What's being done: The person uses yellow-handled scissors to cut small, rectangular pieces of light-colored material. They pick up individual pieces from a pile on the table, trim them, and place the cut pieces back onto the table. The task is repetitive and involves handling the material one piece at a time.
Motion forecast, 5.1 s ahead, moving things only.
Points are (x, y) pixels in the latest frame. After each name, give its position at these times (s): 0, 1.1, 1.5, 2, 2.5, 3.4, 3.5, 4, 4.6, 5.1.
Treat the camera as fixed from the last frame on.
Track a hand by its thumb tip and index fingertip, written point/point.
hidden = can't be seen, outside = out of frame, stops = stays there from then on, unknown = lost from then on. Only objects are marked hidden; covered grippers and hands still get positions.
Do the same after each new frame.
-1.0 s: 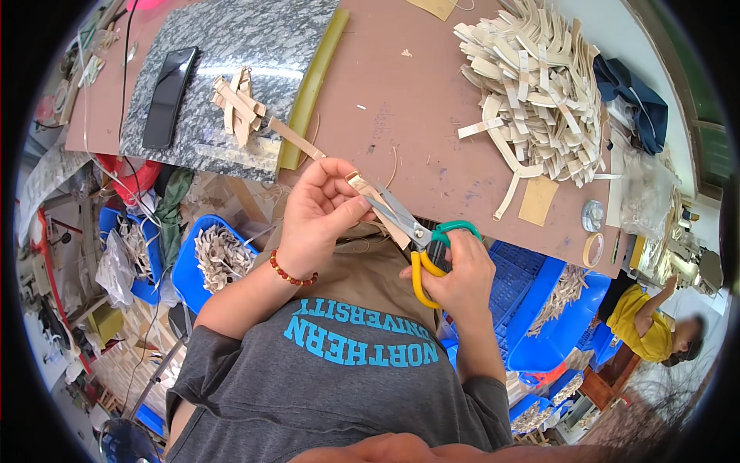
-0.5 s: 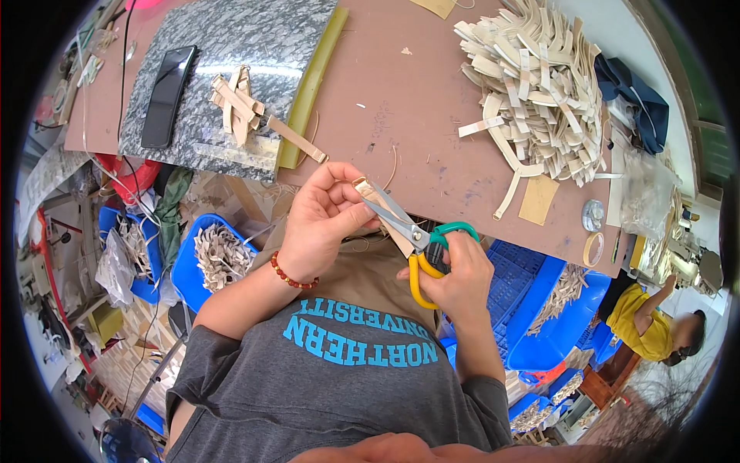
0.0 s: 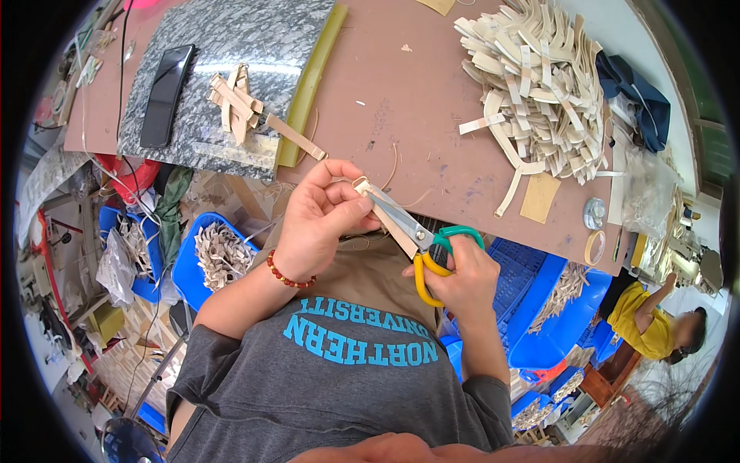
beige strap with metal buckle: (385, 218) (359, 222) (352, 232) (345, 239) (337, 239) (345, 227) (346, 226) (342, 231) (337, 234) (345, 226)
left hand: (365, 200)/(360, 175) (372, 212)/(378, 197) (370, 216)/(375, 209) (364, 220)/(366, 212) (359, 222)/(361, 214) (360, 210)/(364, 202) (361, 208)/(364, 198) (357, 212)/(361, 206) (353, 216)/(357, 211) (354, 218)/(355, 211)
right hand: (409, 266)/(448, 251) (420, 267)/(462, 243) (416, 261)/(457, 237) (421, 257)/(459, 235) (422, 256)/(460, 234) (421, 263)/(462, 241) (422, 263)/(464, 243) (430, 260)/(467, 240) (430, 263)/(466, 244) (416, 277)/(449, 252)

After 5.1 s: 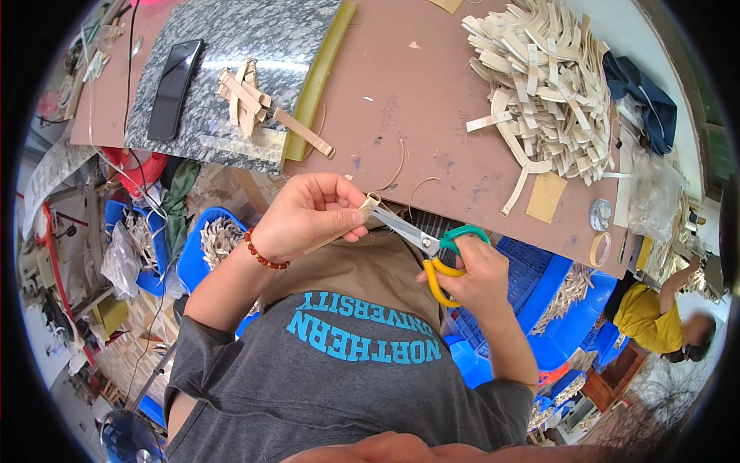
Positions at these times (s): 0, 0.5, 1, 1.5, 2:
scissors with yellow and green handles: (431, 245) (457, 217) (500, 175) stops
beige strap with metal buckle: (350, 220) (341, 208) (259, 96) (221, 86) hidden
left hand: (360, 213)/(361, 206) (354, 190)/(362, 161) (263, 87)/(265, 62) (215, 85)/(213, 67) (213, 133)/(193, 110)
right hand: (421, 273)/(455, 249) (444, 246)/(472, 227) (402, 196)/(427, 153) (313, 142)/(313, 124) (225, 110)/(252, 77)

